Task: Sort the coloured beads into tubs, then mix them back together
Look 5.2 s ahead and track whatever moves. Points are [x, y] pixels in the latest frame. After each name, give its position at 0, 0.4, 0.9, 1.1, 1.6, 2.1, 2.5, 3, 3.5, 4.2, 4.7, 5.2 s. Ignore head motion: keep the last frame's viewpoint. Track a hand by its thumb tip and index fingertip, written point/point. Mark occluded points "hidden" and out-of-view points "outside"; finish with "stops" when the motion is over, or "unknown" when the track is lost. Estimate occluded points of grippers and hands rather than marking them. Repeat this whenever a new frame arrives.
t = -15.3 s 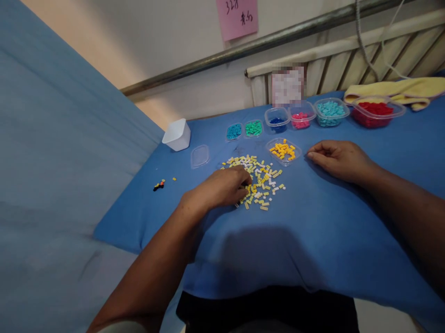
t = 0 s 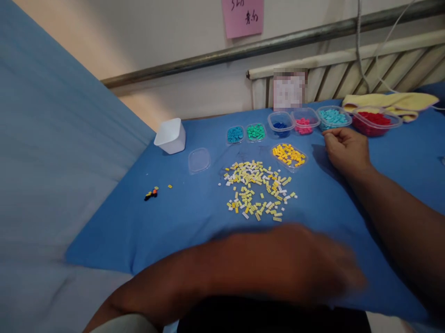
bright yellow bead: [237, 210] [237, 210] [237, 210] [237, 210] [238, 209] [239, 208] hidden hidden hidden [245, 210] [262, 186] [276, 167]
left hand: [322, 256]/[321, 273] [234, 177]/[237, 179] [234, 184]/[237, 187] [233, 186]/[236, 187] [235, 210]/[239, 210] [234, 208]/[237, 211] [240, 199]/[240, 208] [251, 207]/[251, 215] [251, 212]/[253, 215] [237, 203]/[243, 207] [243, 208]/[243, 216] [273, 169]/[276, 173]

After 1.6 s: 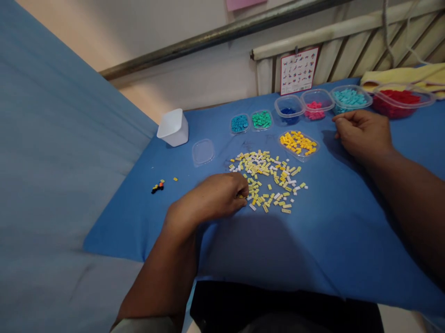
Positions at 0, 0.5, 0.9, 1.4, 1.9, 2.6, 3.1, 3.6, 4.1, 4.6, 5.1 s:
bright yellow bead: [244, 200] [244, 199] hidden hidden hidden [251, 201] [269, 176] [283, 156] [313, 127] [313, 127] [317, 128]
left hand: [241, 201]/[245, 201] [239, 199]/[243, 202] [245, 190]/[246, 198] [257, 198]/[257, 206] [257, 203]/[259, 206] [243, 194]/[249, 198] [248, 199]/[249, 207] [280, 157]/[283, 162] [276, 158]/[282, 162] [278, 160]/[281, 165] [273, 158]/[277, 160]
right hand: [337, 124]/[331, 122] [337, 122]/[332, 120] [337, 122]/[331, 121] [336, 121]/[330, 121] [335, 122]/[329, 122] [335, 122]/[329, 122] [334, 122]/[328, 122] [331, 120]/[327, 122] [331, 120]/[327, 122] [318, 132]/[307, 125] [319, 134]/[309, 132]

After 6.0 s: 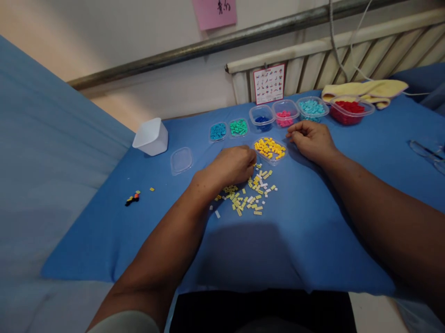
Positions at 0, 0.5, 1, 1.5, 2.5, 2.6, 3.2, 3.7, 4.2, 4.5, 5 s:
left hand: [249, 166]/[252, 167] [251, 161]/[253, 163] [257, 153]/[262, 150] [256, 177]/[253, 180] [242, 145]/[245, 142] [235, 153]/[236, 146] [256, 217]/[249, 183] [239, 184]/[228, 164] [235, 169]/[241, 166] [239, 186]/[241, 190] [213, 180]/[216, 177]

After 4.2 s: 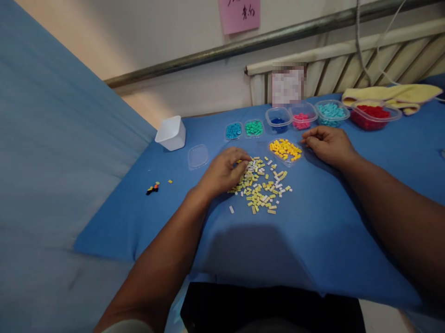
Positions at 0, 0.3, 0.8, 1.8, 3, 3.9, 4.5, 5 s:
bright yellow bead: [226, 163] [226, 163] [226, 163] [226, 163] hidden [253, 149] [288, 138] hidden
left hand: [251, 166]/[256, 164] [253, 183]/[255, 187] [229, 175]/[232, 173] [234, 190]/[239, 196] [232, 163]/[238, 164] [247, 152]/[250, 152] [279, 141]/[289, 140] [263, 175]/[267, 178]

